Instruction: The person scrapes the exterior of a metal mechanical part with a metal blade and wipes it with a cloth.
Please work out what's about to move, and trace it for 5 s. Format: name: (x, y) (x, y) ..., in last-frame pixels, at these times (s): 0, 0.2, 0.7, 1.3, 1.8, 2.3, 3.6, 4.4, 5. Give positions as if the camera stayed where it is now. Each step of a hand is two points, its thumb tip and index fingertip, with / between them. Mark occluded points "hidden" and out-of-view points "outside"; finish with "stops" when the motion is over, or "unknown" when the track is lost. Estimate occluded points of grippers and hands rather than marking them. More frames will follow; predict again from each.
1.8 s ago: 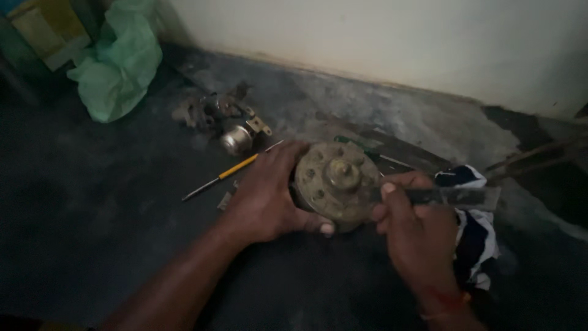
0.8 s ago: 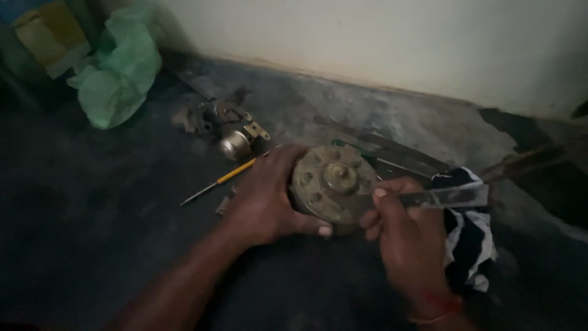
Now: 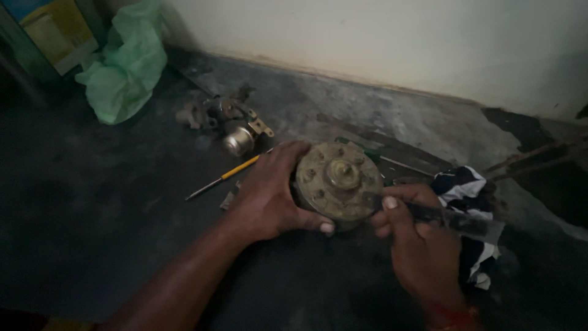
flat metal blade: (435, 216) (431, 211) (418, 222) (441, 193) (427, 195) (426, 195) (430, 197) (427, 189) (405, 189)
right hand: (387, 194)/(384, 195) (387, 192)/(383, 192) (371, 200)/(369, 204) (397, 181)/(393, 180) (379, 181)/(380, 182) (385, 198)/(376, 186) (381, 194)/(381, 187) (378, 187)/(379, 181) (352, 197)/(354, 186)

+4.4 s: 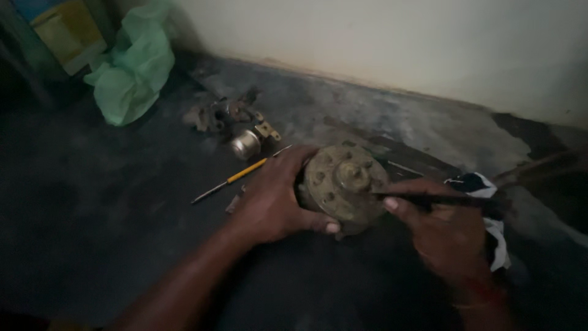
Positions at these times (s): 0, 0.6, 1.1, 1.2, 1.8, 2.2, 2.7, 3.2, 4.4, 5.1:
flat metal blade: (436, 199) (414, 199) (435, 198) (437, 204) (413, 201) (412, 201) (433, 211) (422, 209) (447, 193) (430, 185)
right hand: (387, 197)/(388, 190) (360, 206)/(362, 195) (389, 200)/(388, 191) (382, 202)/(386, 193) (365, 206)/(363, 193) (368, 208)/(368, 197) (383, 207)/(384, 198) (371, 206)/(374, 197) (460, 183)/(435, 171) (422, 186)/(413, 188)

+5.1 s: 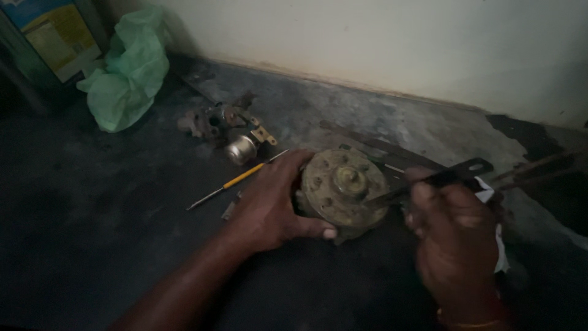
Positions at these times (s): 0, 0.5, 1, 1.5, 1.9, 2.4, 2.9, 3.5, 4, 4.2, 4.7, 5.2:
round metal motor housing: (344, 191) (339, 190) (340, 189) (340, 190) (341, 191) (340, 190) (339, 189) (327, 191) (338, 193) (341, 190) (339, 186) (336, 180)
flat metal blade: (429, 184) (418, 192) (400, 192) (398, 188) (399, 186) (381, 186) (374, 185) (347, 192) (383, 193) (386, 189) (364, 189) (355, 179)
left hand: (332, 236)/(308, 151) (331, 235)/(307, 152) (332, 235)/(311, 155) (330, 235)/(310, 152) (332, 236)/(310, 152) (332, 237)/(312, 156) (335, 240)/(309, 155) (332, 259)/(306, 160) (327, 255)/(317, 152) (327, 250)/(319, 151) (330, 244)/(313, 144) (333, 243)/(311, 145)
right hand: (420, 184)/(411, 187) (380, 203)/(385, 198) (367, 197)/(374, 193) (363, 203)/(371, 210) (365, 201)/(370, 209) (355, 206)/(370, 220) (357, 205)/(373, 212) (337, 210)/(348, 214) (364, 216)/(369, 217) (362, 209)/(369, 211) (352, 202)/(360, 221) (342, 202)/(354, 221)

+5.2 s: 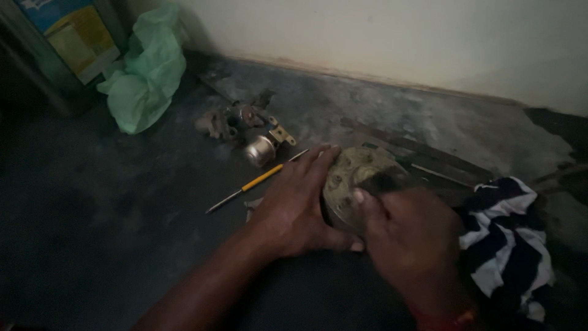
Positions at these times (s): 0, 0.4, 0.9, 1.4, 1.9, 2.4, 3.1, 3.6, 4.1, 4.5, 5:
round metal motor housing: (358, 184) (367, 192) (356, 182) (365, 200) (367, 198) (367, 195) (365, 197) (360, 198) (359, 197) (358, 199) (358, 194)
flat metal blade: (379, 182) (449, 202) (377, 169) (475, 197) (474, 216) (457, 216) (424, 214) (413, 203) (400, 179) (385, 187) (388, 183)
left hand: (355, 250)/(332, 146) (353, 250)/(334, 145) (352, 248)/(333, 147) (340, 251)/(339, 149) (353, 266)/(335, 144) (342, 251)/(342, 148) (338, 250)/(342, 151) (333, 253)/(340, 152) (336, 254)/(338, 154) (337, 257)/(338, 156) (340, 251)/(341, 151)
right hand: (365, 206)/(377, 227) (413, 220)/(427, 256) (356, 195)/(370, 206) (430, 206)/(438, 229) (415, 220)/(419, 214) (413, 212)/(414, 209) (383, 214)/(387, 207) (374, 219)/(376, 213) (371, 208)/(392, 230) (362, 207)/(394, 234) (364, 200)/(377, 221)

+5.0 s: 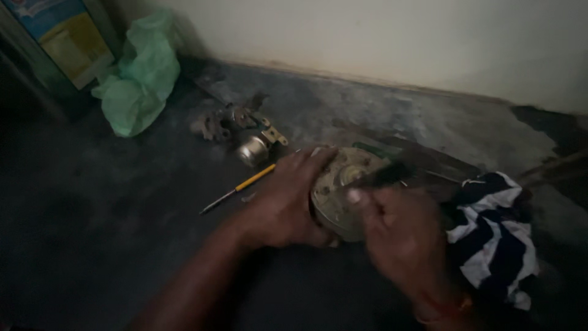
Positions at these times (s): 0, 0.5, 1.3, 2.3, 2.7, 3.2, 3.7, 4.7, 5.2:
flat metal blade: (379, 177) (407, 183) (445, 166) (429, 191) (441, 187) (431, 193) (452, 199) (469, 201) (477, 202)
left hand: (331, 245)/(332, 146) (332, 245)/(334, 145) (338, 244)/(329, 141) (341, 238)/(329, 140) (343, 240)/(330, 143) (339, 241)/(328, 142) (342, 243)/(330, 142) (342, 246)/(328, 144) (337, 242)/(329, 147)
right hand: (355, 194)/(368, 215) (368, 194)/(390, 228) (395, 197)/(407, 223) (386, 207)/(389, 242) (401, 206)/(401, 245) (388, 201)/(387, 236) (416, 199)/(408, 233) (446, 232)/(448, 246) (445, 209)/(446, 240)

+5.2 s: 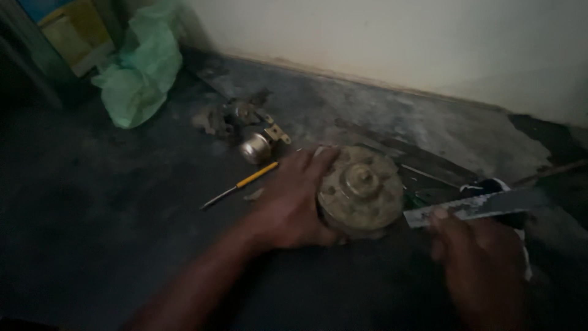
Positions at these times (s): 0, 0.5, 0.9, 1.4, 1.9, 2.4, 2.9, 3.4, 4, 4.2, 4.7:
round metal motor housing: (359, 191) (359, 198) (358, 198) (359, 195) (360, 194) (360, 194) (362, 195) (361, 193) (341, 211) (340, 213) (352, 214)
flat metal blade: (473, 208) (461, 199) (465, 197) (447, 210) (441, 205) (433, 201) (443, 204) (452, 189) (469, 191) (444, 187) (441, 170)
left hand: (338, 243)/(332, 149) (332, 252)/(335, 151) (333, 252)/(334, 154) (339, 249)/(331, 151) (345, 252)/(334, 152) (347, 257)/(335, 153) (350, 256)/(334, 151) (357, 253)/(332, 149) (317, 265)/(324, 154) (314, 266)/(323, 156) (345, 274)/(328, 156)
right hand: (443, 213)/(442, 244) (418, 209)/(418, 229) (415, 231)/(419, 232) (399, 224)/(407, 248) (401, 216)/(400, 247) (393, 217)/(396, 234) (399, 211)/(403, 236) (398, 209)/(416, 239) (427, 194)/(417, 200) (408, 197)/(399, 206) (399, 200)/(404, 217)

